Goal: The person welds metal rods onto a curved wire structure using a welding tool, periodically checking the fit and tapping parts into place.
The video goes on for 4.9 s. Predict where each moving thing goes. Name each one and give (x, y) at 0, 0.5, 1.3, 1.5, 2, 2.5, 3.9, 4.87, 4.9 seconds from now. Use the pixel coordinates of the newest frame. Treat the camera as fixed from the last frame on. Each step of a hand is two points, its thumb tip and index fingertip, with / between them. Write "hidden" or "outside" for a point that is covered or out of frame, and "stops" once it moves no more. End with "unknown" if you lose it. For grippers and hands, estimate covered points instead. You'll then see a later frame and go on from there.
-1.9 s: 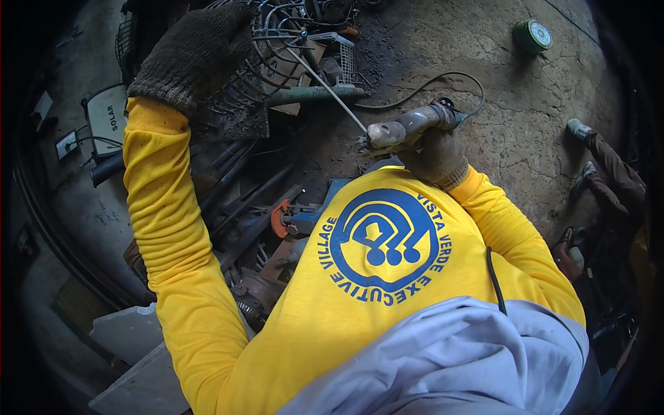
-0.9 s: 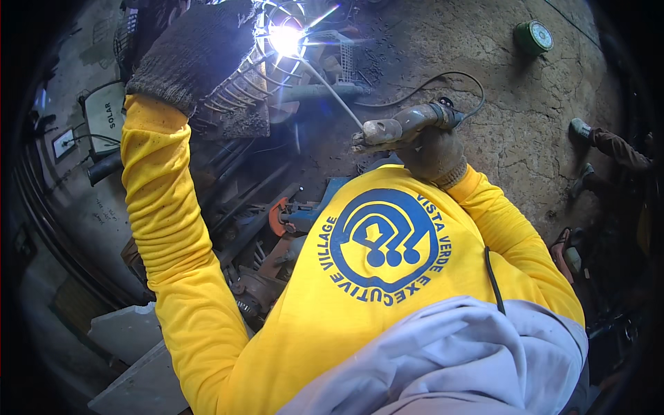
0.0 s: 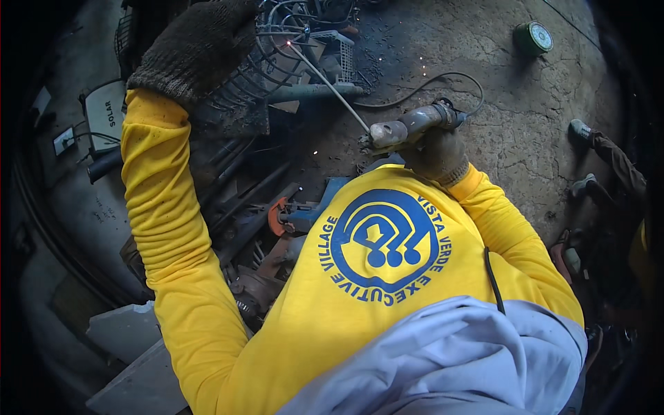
welding electrode holder with electrode: (410, 126) (405, 121) (408, 128) (408, 123) (405, 120) (401, 119) (405, 120) (479, 88) (479, 83)
left hand: (251, 24)/(252, 12) (250, 28)/(249, 15) (246, 25)/(251, 10) (255, 25)/(257, 14) (246, 27)/(245, 15) (245, 25)/(245, 14) (247, 29)/(249, 18) (255, 39)/(245, 27) (256, 38)/(246, 24)
right hand: (397, 147)/(398, 129) (396, 144)/(396, 124) (393, 148)/(390, 131) (396, 147)/(394, 127) (393, 143)/(394, 124) (387, 138)/(386, 122) (390, 145)/(389, 125) (462, 121)/(455, 94) (462, 119)/(453, 89)

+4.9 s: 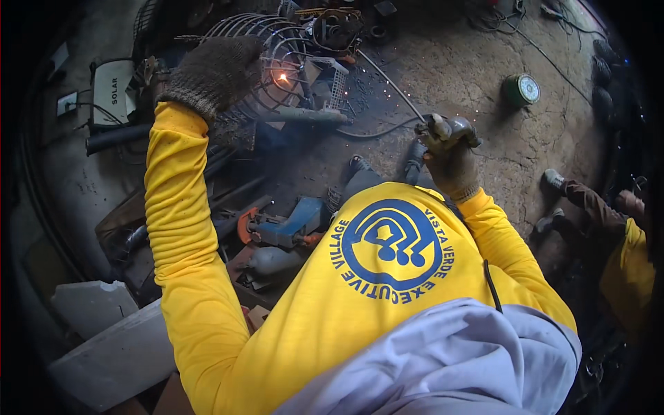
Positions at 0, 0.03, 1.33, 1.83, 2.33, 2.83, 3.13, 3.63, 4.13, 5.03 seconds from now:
welding electrode holder with electrode: (444, 131) (445, 126) outside outside outside outside (441, 1) outside outside outside
short thin metal rod: hidden hidden (158, 95) (163, 90) (168, 85) (209, 116) (245, 106) (241, 88) (235, 92) hidden
left hand: (258, 63)/(252, 48) (259, 62)/(253, 46) (171, 121)/(174, 123) (170, 103)/(162, 108) (174, 99)/(166, 104) (218, 150)/(220, 145) (240, 142)/(237, 138) (224, 110)/(223, 114) (221, 113)/(215, 118) (198, 83)/(155, 89)
right hand: (423, 159)/(420, 134) (423, 156)/(419, 130) (391, 9)/outside (410, 2)/outside (417, 6)/outside (436, 34)/(430, 16) (437, 45)/(431, 23) (438, 34)/(430, 14) outside (400, 9)/outside

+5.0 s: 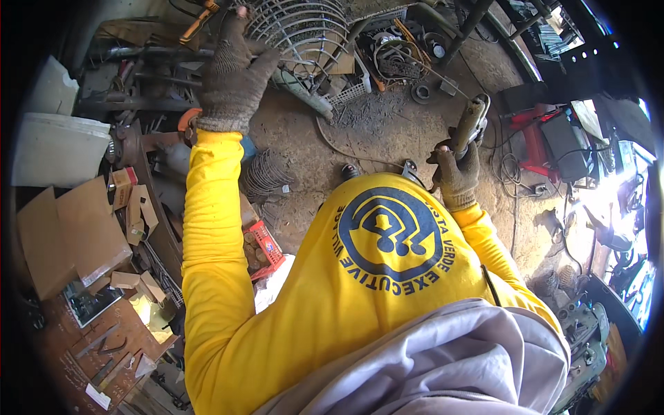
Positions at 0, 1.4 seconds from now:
left hand: (277, 51)/(250, 14) (300, 45)/(294, 7)

